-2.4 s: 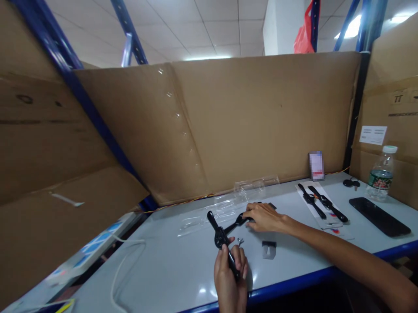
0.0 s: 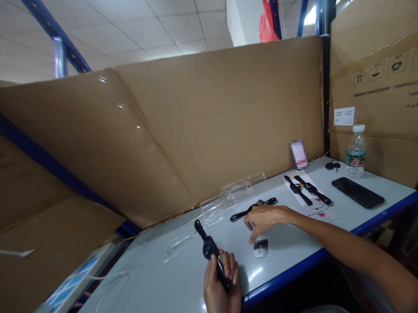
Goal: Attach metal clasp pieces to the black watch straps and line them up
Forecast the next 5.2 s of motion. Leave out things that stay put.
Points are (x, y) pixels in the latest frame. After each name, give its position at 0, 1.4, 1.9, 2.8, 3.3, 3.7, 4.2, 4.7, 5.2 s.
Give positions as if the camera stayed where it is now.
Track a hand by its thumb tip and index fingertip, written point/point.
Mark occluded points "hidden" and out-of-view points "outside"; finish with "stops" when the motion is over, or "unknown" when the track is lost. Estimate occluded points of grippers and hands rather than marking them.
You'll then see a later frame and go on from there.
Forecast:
slotted silver metal plate: (261, 249) (253, 237) (257, 227) stops
small black clasp cap: hidden hidden hidden hidden hidden hidden hidden (267, 200) (263, 191)
right hand: (252, 242)/(254, 231) (262, 246)/(260, 236) (259, 208)/(259, 200) (266, 210)/(265, 201) (268, 216)/(269, 207) (268, 215)/(268, 206) (268, 213)/(271, 209) (267, 205)/(269, 205) (262, 194)/(263, 196)

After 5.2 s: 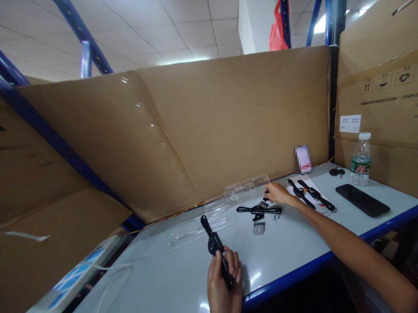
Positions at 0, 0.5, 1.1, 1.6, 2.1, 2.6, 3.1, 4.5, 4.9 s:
black two-handled strap-shaped tool: (216, 244) (235, 236) (231, 238) (227, 239) stops
small black clasp cap: (266, 194) (243, 213) (243, 219) (259, 215) (259, 216) (258, 218) hidden (260, 218) (260, 218)
left hand: (225, 247)/(229, 252) (242, 242)/(247, 245) (236, 243)/(243, 246) stops
right hand: (265, 197)/(266, 198) (241, 214)/(245, 212) (242, 217)/(242, 218) (260, 208)/(257, 209) (273, 218)/(268, 218) (265, 213)/(262, 216) unknown

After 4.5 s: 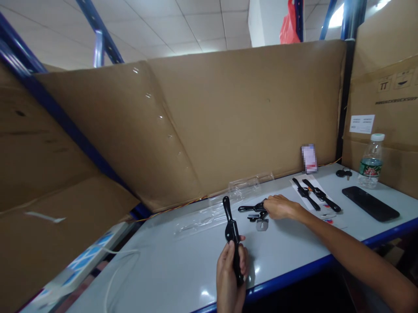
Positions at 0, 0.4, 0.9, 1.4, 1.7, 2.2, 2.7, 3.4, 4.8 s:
right hand: (273, 212)/(269, 214) (271, 215)/(267, 216) (271, 214)/(267, 215) (267, 213)/(265, 213) (253, 220)/(256, 215) (255, 218)/(254, 219) (253, 209)/(254, 212) (270, 197)/(270, 200) (261, 211)/(262, 213)

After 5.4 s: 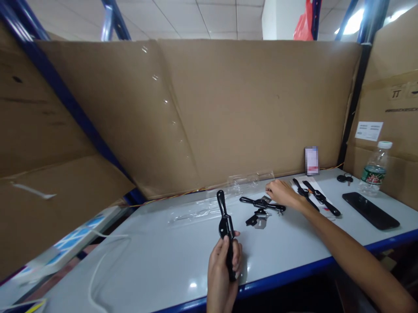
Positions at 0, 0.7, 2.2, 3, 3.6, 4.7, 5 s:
slotted silver metal plate: (261, 223) (259, 224) (237, 220) (236, 218) (242, 220) (229, 230) (228, 230)
right hand: (268, 191)/(268, 195) (260, 227)/(262, 219) (236, 219)/(247, 222) (235, 215)/(245, 222) (240, 214)/(238, 209) (235, 219)/(240, 222) (234, 220)/(239, 223)

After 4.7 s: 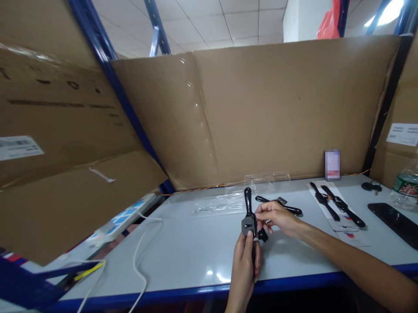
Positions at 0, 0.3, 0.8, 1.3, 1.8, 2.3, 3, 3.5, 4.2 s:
small black clasp cap: (263, 235) (263, 235) (263, 235) (263, 235) (261, 233) (264, 214) (249, 223) stops
left hand: (256, 229)/(260, 238) (250, 228)/(259, 240) (251, 229)/(259, 241) (245, 229)/(253, 244) (245, 228)/(255, 243) (245, 228)/(256, 242) (247, 228)/(259, 242) (244, 227)/(259, 252) (252, 229)/(260, 242)
right hand: (253, 216)/(257, 220) (253, 217)/(257, 220) (253, 217)/(256, 221) (261, 224)/(269, 225) (265, 238)/(267, 234) (267, 219)/(262, 213) (253, 225)/(250, 217) (250, 229)/(249, 218) (248, 229)/(256, 229)

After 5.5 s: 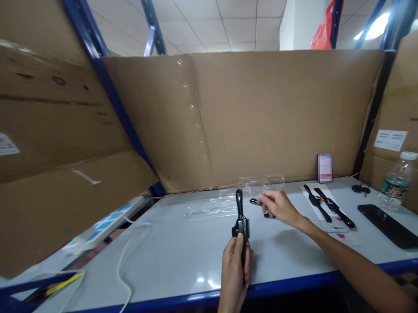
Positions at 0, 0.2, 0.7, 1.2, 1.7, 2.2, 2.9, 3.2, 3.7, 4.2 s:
small silver screw: hidden hidden hidden (259, 211) (244, 229) (245, 230) (244, 228) (243, 230) (242, 227) (243, 232)
left hand: (245, 232)/(249, 248) (245, 231)/(250, 247) (246, 231)/(252, 247) (248, 230)/(253, 246) (251, 231)/(254, 246) (257, 233)/(258, 239) (251, 232)/(255, 247) stops
right hand: (259, 197)/(260, 209) (277, 198)/(276, 203) (282, 213)/(276, 215) (257, 210)/(261, 214) (244, 227)/(246, 233) (251, 229)/(249, 234) (245, 227)/(248, 231) (243, 229)/(248, 233) (243, 227)/(248, 232) (242, 231)/(247, 236)

